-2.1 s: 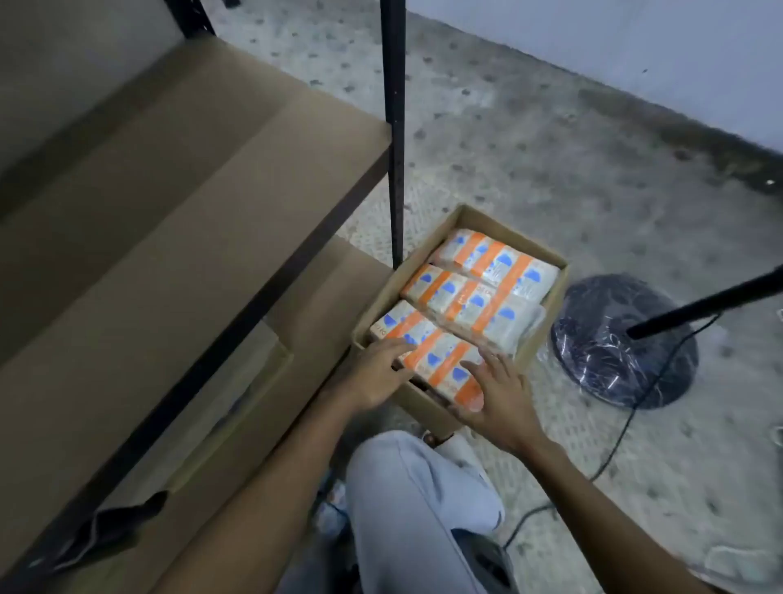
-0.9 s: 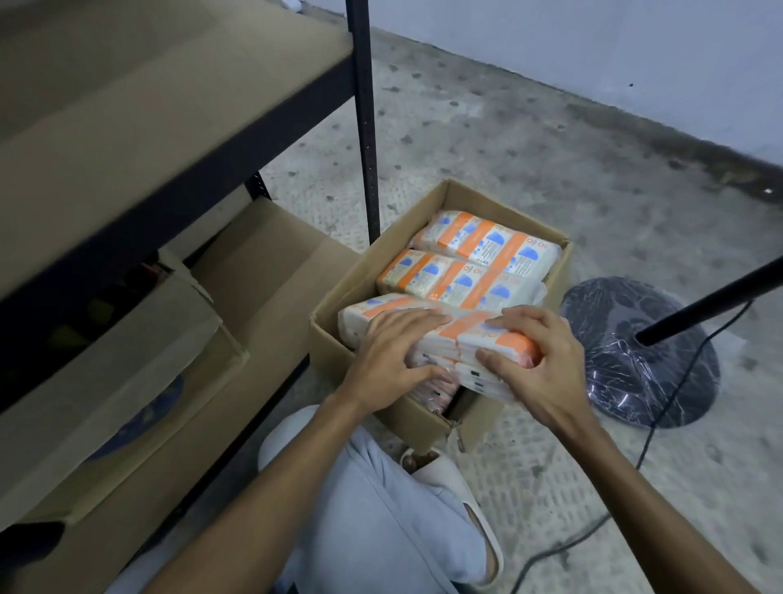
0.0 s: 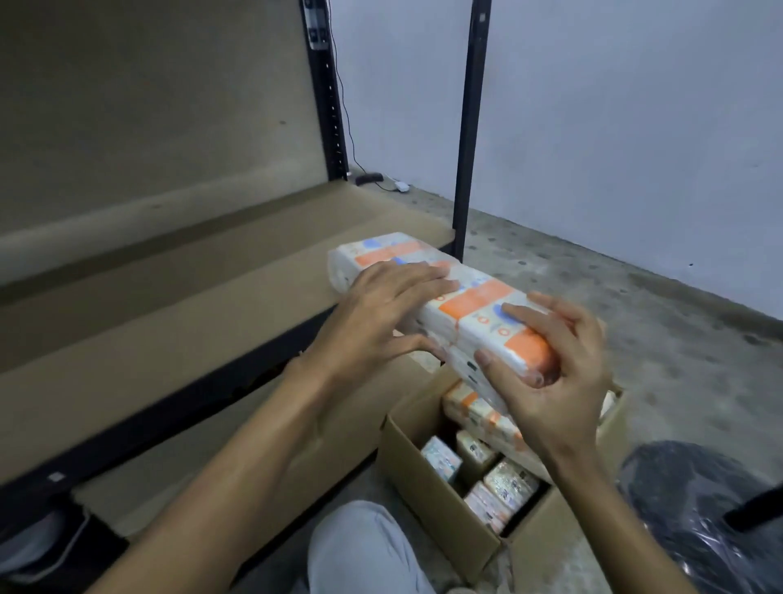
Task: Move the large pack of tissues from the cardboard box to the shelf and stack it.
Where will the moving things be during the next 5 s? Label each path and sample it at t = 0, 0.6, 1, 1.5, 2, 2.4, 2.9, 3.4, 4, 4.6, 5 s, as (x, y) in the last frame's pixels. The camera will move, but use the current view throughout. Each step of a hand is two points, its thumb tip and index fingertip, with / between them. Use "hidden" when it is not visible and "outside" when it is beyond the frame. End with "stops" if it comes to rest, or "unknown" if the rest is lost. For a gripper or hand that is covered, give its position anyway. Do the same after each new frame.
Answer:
large orange-striped tissue pack with orange end: (440, 306) (319, 254) (310, 251) (311, 235) (330, 214) (348, 196) (351, 190) (352, 188) (352, 189) (359, 200) (359, 200)
left hand: (445, 339)/(450, 278) (327, 290)/(325, 230) (323, 288)/(315, 228) (294, 278)/(274, 255) (305, 254)/(291, 242) (310, 246)/(294, 232) (310, 247)/(295, 232) (311, 247)/(295, 232) (310, 247)/(295, 232) (336, 261)/(327, 247) (417, 306)/(419, 276)
right hand: (485, 348)/(508, 309) (334, 281)/(351, 250) (323, 286)/(342, 244) (321, 263)/(339, 224) (336, 235)/(355, 203) (352, 217)/(370, 189) (360, 206)/(376, 181) (361, 205)/(373, 180) (358, 206)/(375, 176) (383, 245)/(386, 211) (420, 301)/(425, 272)

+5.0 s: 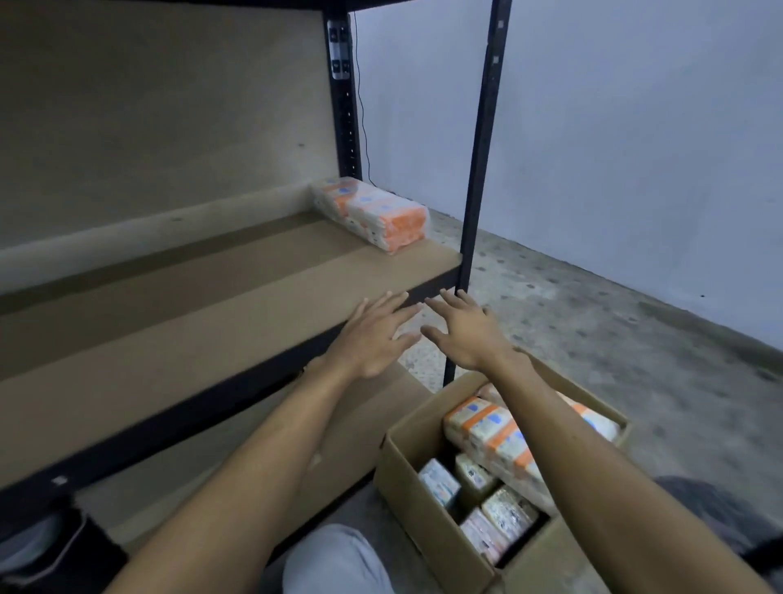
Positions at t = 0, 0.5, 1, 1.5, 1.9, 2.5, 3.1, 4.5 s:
large orange-striped white tissue pack: (502, 447) (502, 447) (502, 447) (496, 457) (500, 450) (517, 373) (391, 275) (333, 240)
left hand: (419, 328)/(422, 298) (492, 440)/(495, 406) (514, 476)/(515, 438) (518, 464)/(520, 434) (523, 439)/(526, 417) (551, 384)/(547, 350) (401, 294)/(408, 257) (301, 281)/(288, 264)
right hand: (422, 322)/(428, 294) (519, 459)/(521, 426) (523, 477)/(531, 453) (521, 465)/(528, 445) (530, 437)/(536, 423) (560, 389)/(574, 368) (407, 297)/(428, 274) (342, 255)/(361, 235)

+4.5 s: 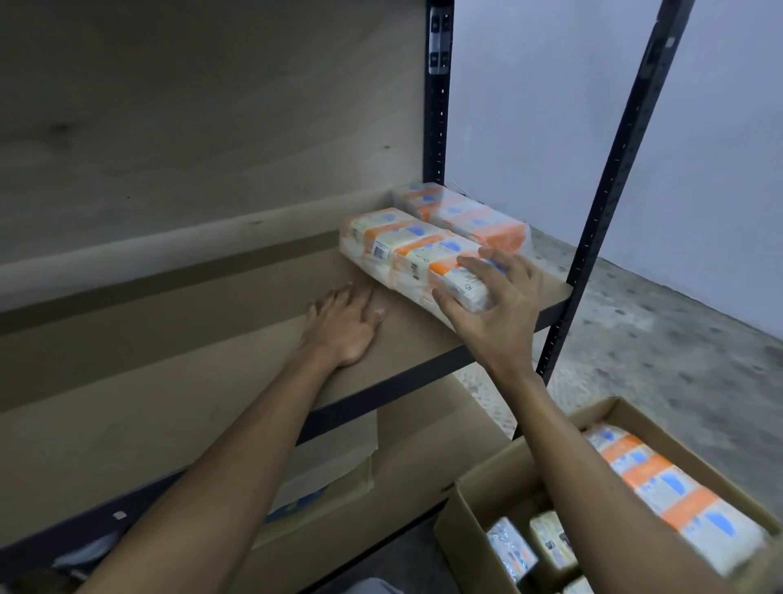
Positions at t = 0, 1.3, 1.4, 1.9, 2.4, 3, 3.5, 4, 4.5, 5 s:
large orange-striped white tissue pack: (416, 257) (447, 185) (447, 185) (447, 185) (448, 185) (467, 192) stops
large orange-striped tissue pack with loose wrap: (673, 492) (673, 492) (673, 492) (673, 492) (673, 492) (673, 492) (673, 492) (673, 492) (668, 483) (654, 481)
left hand: (380, 305)/(367, 283) (398, 274)/(387, 256) (398, 273)/(387, 256) (399, 273)/(387, 255) (399, 273)/(387, 255) (433, 303)/(427, 283) (554, 385)/(553, 351) (636, 505)/(638, 468) (643, 509)/(648, 469) (643, 515)/(651, 476)
right hand: (436, 286)/(460, 262) (461, 199)/(479, 179) (459, 202)/(477, 181) (461, 210)/(480, 180) (463, 211)/(486, 175) (501, 273)/(500, 245) (563, 408)/(568, 372) (663, 548)/(673, 508) (659, 545)/(674, 491) (662, 537)/(671, 482)

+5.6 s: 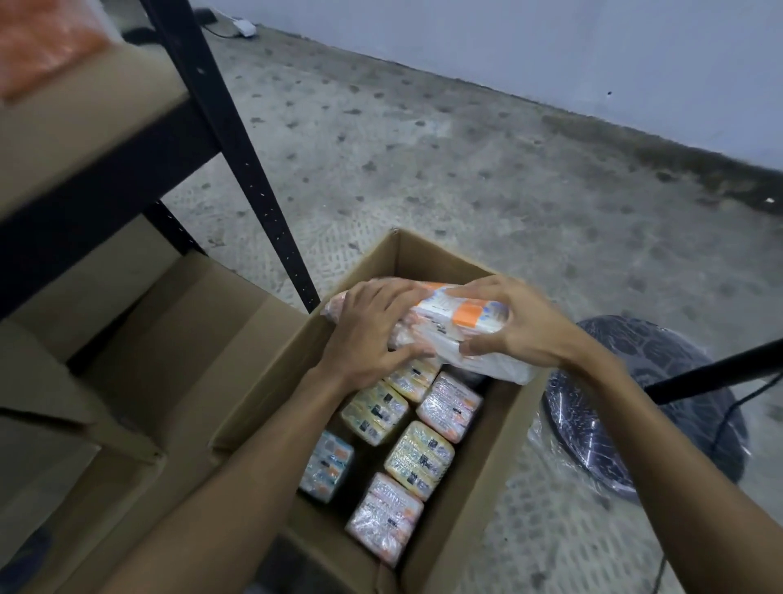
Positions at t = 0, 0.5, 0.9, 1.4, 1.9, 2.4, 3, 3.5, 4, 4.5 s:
large orange-striped tissue pack with loose wrap: (434, 321) (417, 299) (179, 208) outside outside outside outside outside outside outside
left hand: (435, 344)/(428, 287) (414, 347)/(404, 247) (126, 345)/(14, 73) outside outside outside outside outside outside outside
right hand: (457, 349)/(445, 294) (466, 380)/(436, 246) unknown

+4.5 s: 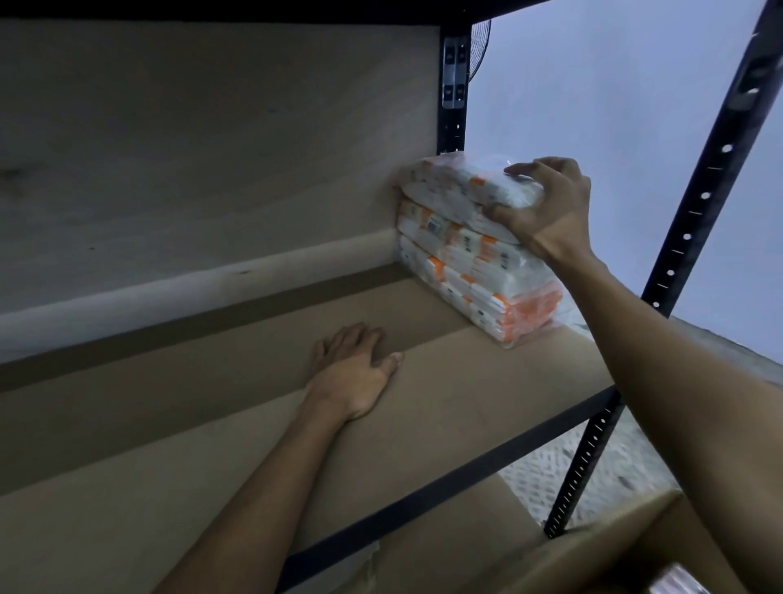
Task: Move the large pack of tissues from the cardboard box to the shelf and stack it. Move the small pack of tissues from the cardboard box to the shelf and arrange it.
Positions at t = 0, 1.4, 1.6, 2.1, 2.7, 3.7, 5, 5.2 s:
left hand: (397, 350)/(382, 323) (395, 351)/(381, 329) (396, 365)/(387, 345) (498, 467)/(482, 415) outside outside outside outside
right hand: (484, 201)/(506, 172) (517, 235)/(538, 185) (521, 298)/(536, 245) (512, 467)/(520, 417) outside outside outside outside

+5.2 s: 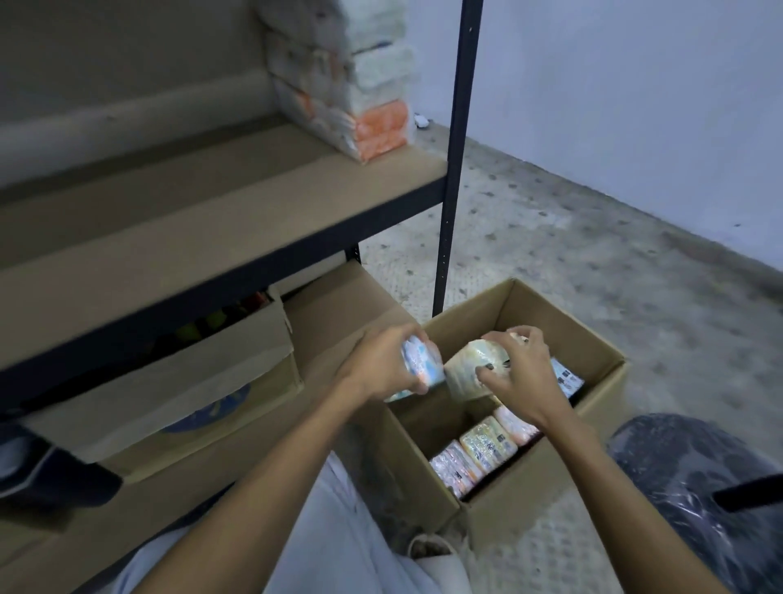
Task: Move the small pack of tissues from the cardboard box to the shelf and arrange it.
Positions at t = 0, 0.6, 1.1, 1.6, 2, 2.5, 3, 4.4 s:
small blue tissue pack: (414, 366) (361, 236) (170, 205) (97, 228) (107, 233) (107, 226) (106, 226) (96, 195)
small yellow tissue pack: (477, 369) (531, 231) (355, 181) (253, 187) (244, 186) (250, 185) (276, 177) (253, 143)
left hand: (425, 390)/(426, 342) (337, 281)/(301, 230) (84, 253)/(24, 193) (19, 279)/outside (11, 288)/(1, 214) (94, 234)/(60, 176) (67, 238)/(50, 177) (107, 198)/(78, 147)
right hand: (480, 372)/(482, 339) (520, 257)/(603, 205) (358, 172)/(415, 136) (240, 184)/(285, 155) (239, 202)/(264, 153) (224, 211)/(230, 146) (281, 198)/(250, 135) (225, 171)/(204, 116)

